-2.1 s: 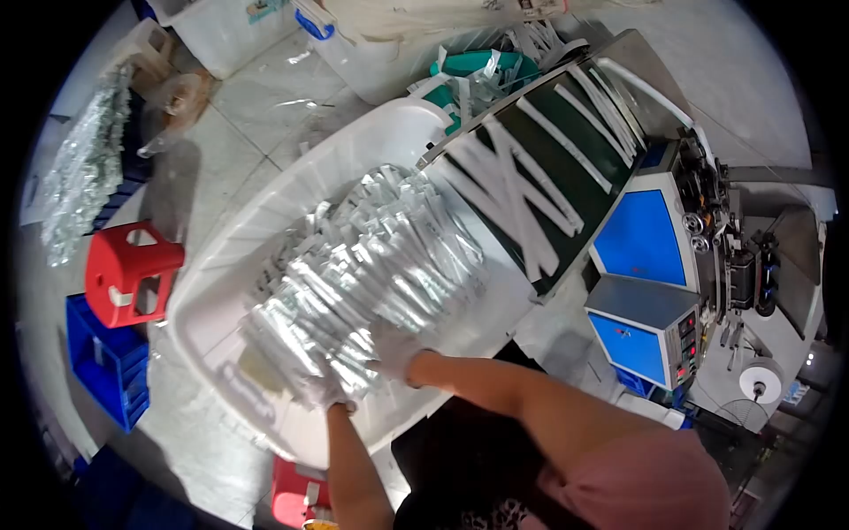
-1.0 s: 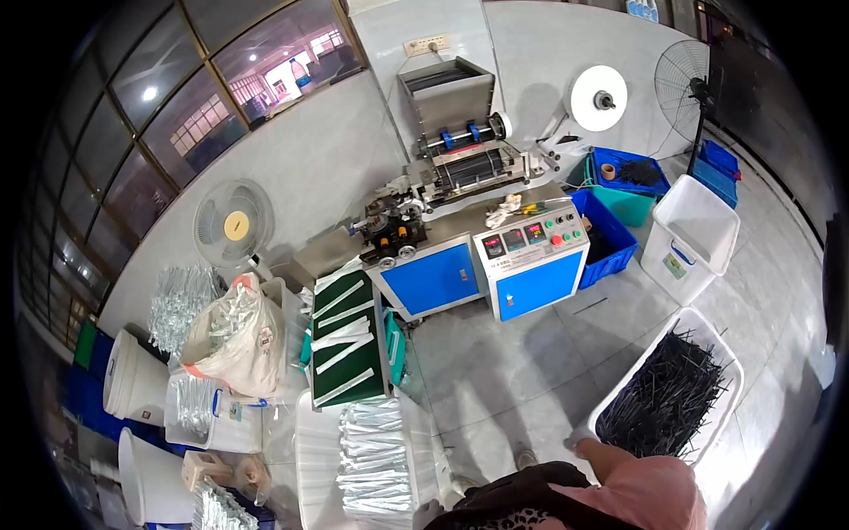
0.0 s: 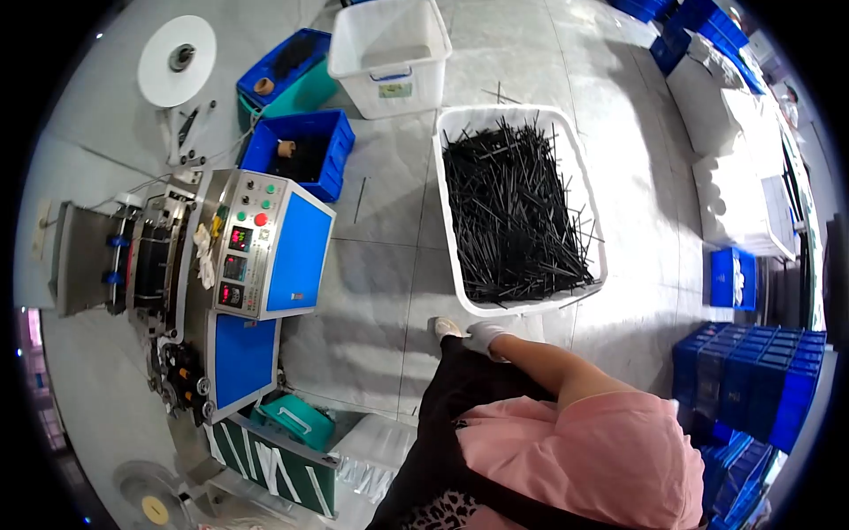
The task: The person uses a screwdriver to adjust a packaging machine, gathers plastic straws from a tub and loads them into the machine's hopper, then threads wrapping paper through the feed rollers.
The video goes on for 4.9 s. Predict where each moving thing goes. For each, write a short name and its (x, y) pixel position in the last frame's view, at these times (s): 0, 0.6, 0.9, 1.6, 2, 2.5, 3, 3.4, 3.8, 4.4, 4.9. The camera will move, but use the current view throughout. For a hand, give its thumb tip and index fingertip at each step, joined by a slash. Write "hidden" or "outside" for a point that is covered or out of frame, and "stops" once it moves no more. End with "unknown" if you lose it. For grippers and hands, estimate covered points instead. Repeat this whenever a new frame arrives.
white wrapping paper roll: (176, 61) (176, 61) (176, 61) (174, 62) (181, 61) (166, 63) (160, 66) stops
left hand: (401, 463)/(407, 468) (362, 373)/(362, 376) (336, 390)/(342, 399) (252, 331)/(265, 333) (314, 304)/(331, 310) (304, 285)/(310, 294) (365, 307)/(368, 308) (375, 324)/(381, 322) (327, 389)/(339, 390) (220, 420)/(231, 422) (155, 430)/(161, 429)
right hand: (465, 343)/(471, 335) (556, 341)/(562, 341) (483, 283)/(489, 285) (132, 60)/(127, 59) (126, 59)/(141, 52) (121, 104)/(130, 89) (250, 216)/(250, 217) (262, 221)/(263, 222) (248, 251)/(241, 240) (143, 406)/(142, 397) (137, 430)/(133, 417)

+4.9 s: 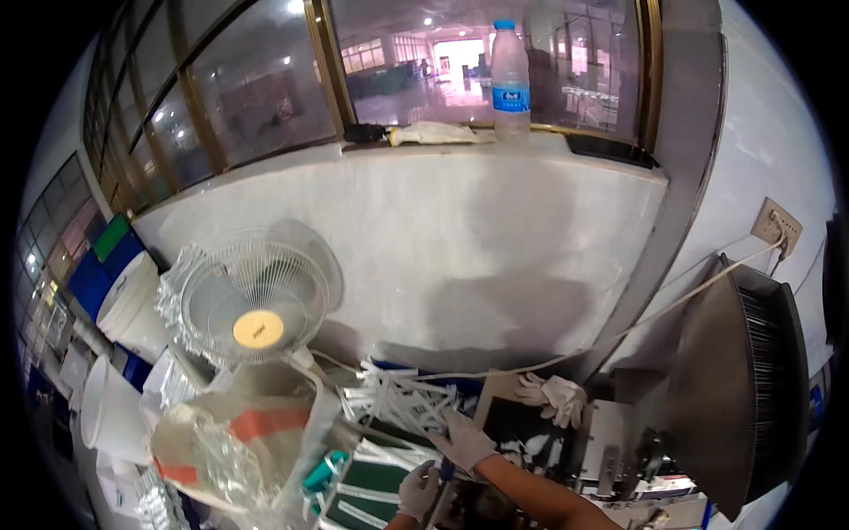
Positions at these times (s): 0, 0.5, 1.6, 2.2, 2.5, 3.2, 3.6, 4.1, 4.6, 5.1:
left hand: (434, 469)/(431, 464) (422, 415)/(421, 394) (460, 425)/(457, 431) (458, 432)/(455, 439) (457, 421)/(455, 428) (421, 429)/(419, 429) (484, 495)/(474, 489) outside outside outside
right hand: (433, 435)/(451, 409) (442, 398)/(462, 399) (455, 401)/(465, 395) (454, 400)/(458, 403) (449, 404)/(454, 405) (520, 480)/(522, 479) (659, 518)/(677, 509) (676, 504)/(688, 493) (679, 509)/(686, 497) outside

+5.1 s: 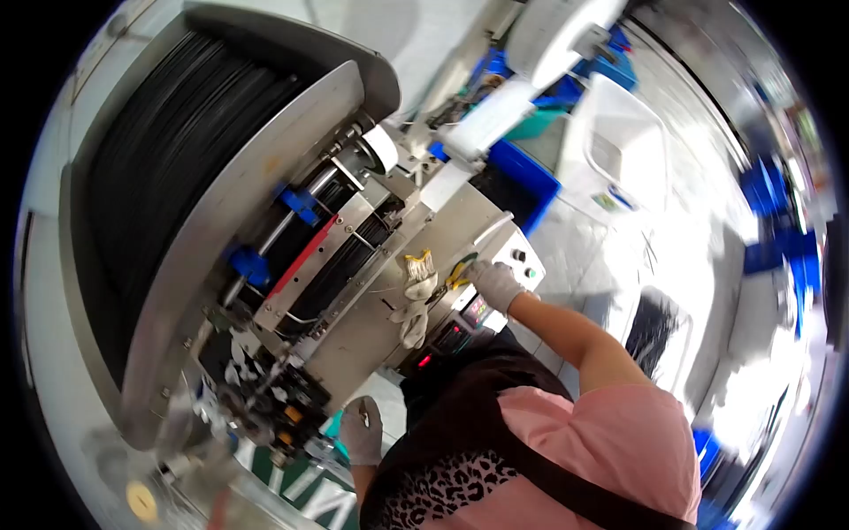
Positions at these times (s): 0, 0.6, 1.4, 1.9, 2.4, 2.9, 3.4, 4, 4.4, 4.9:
yellow-handled pliers: (459, 273) (475, 272) (431, 194) hidden hidden hidden hidden (475, 206) (523, 246) (547, 228)
left hand: (370, 401)/(365, 404) (463, 291)/(478, 295) (412, 209)/(426, 189) (397, 206)/(405, 191) (424, 189)/(399, 201) (422, 181)/(401, 194) (400, 241)/(409, 220) (450, 280)/(443, 278) (453, 239)/(455, 259) (450, 252)/(457, 263)
right hand: (480, 285)/(474, 276) (491, 289)/(489, 272) (455, 202)/(445, 193) (417, 206)/(401, 198) (423, 204)/(397, 206) (416, 202)/(403, 205) (428, 195)/(413, 193) (502, 220)/(494, 207) (543, 261)/(536, 257) (567, 243)/(561, 238)

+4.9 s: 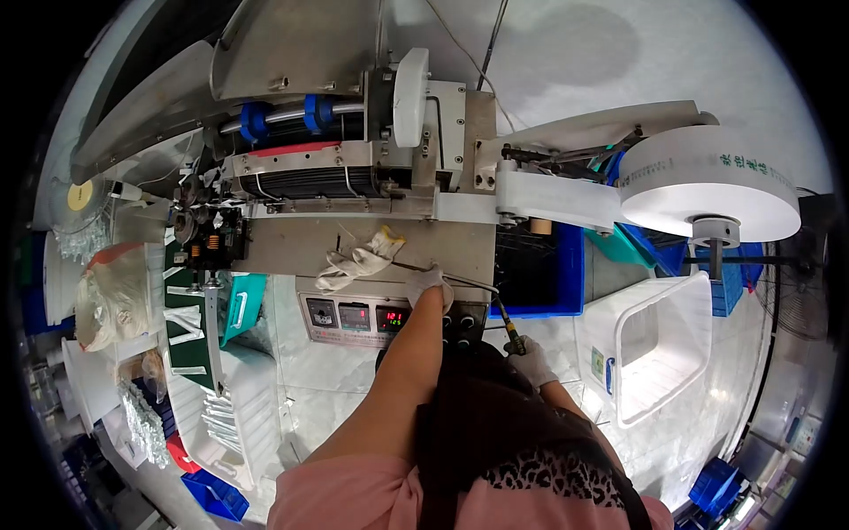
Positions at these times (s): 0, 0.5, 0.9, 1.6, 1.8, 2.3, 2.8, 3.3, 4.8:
yellow-handled pliers: (509, 329) (514, 322) (490, 317) (442, 271) (423, 246) (412, 237) (395, 230) (399, 228) (390, 226)
long metal blade tool: (462, 280) (461, 293) (398, 236) (388, 225) (388, 232) (370, 221) (313, 246) hidden (415, 263)
left hand: (432, 261)/(430, 274) (424, 277)/(426, 273) (404, 240)/(410, 250) (400, 229)/(406, 244) (396, 228)/(401, 245) (386, 233)/(391, 245) (341, 261)/(346, 266) (410, 284)/(411, 278) (394, 238)/(383, 251)
right hand: (508, 357)/(509, 348) (513, 346)/(515, 339) (493, 344)/(495, 338) (443, 305)/(438, 288) (422, 275)/(424, 260) (401, 259)/(408, 255) (384, 253)/(394, 250) (394, 248)/(407, 247) (374, 239)/(393, 240)

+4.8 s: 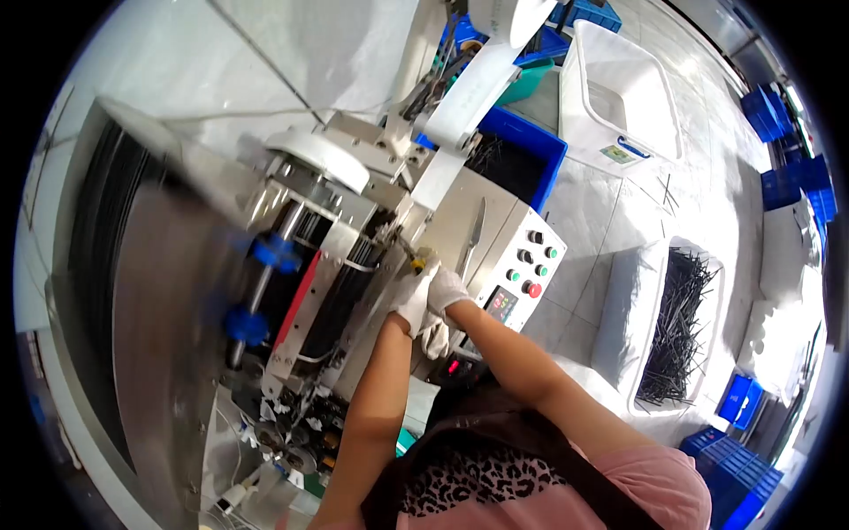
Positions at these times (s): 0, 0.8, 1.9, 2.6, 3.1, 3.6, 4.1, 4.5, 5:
yellow-handled pliers: (414, 260) (454, 247) (421, 244) (434, 233) (439, 243) (426, 244) (427, 247) (421, 255) (408, 251)
left hand: (431, 257)/(435, 277) (467, 261)/(454, 268) (412, 259)/(425, 254) (413, 242)/(406, 227) (409, 238)/(403, 233) (396, 247)/(392, 246) (398, 254)/(393, 237) (422, 285)/(438, 287) (436, 243)/(444, 250)
right hand: (419, 280)/(427, 265) (437, 281)/(459, 268) (446, 274)/(451, 275) (446, 255)/(456, 255) (455, 266)/(462, 267) (451, 268)/(456, 267) (447, 268)/(449, 265) (436, 273)/(444, 262) (431, 278)/(438, 268)

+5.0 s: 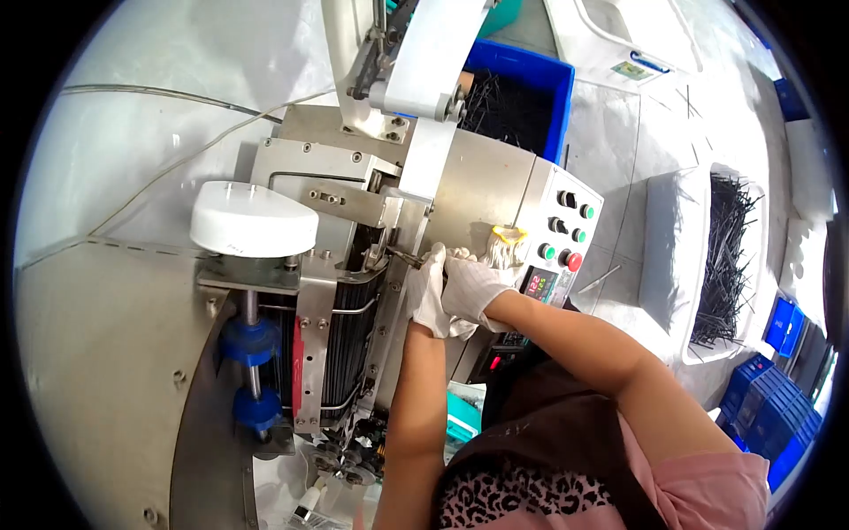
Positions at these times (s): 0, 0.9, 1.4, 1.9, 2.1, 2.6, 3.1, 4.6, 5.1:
yellow-handled pliers: (411, 260) (411, 247) (422, 231) (407, 249) (408, 247) (407, 241) (403, 241) (579, 144) (491, 233)
black plastic straw: hidden hidden hidden hidden hidden hidden hidden (496, 256) (489, 482)
left hand: (443, 243)/(455, 249) (437, 226)/(454, 226) (433, 221)/(453, 222) (431, 221)/(441, 221) (430, 226)/(440, 228) (426, 214)/(444, 213) (424, 209)/(428, 217) (499, 291)/(490, 276) (501, 472)/(474, 485)
right hand: (446, 287)/(454, 266) (461, 269)/(462, 251) (448, 260)/(451, 241) (444, 268)/(441, 249) (443, 254)/(441, 238) (466, 245)/(455, 227) (469, 219)/(464, 216) (619, 150)/(588, 157) (506, 226)/(463, 223)

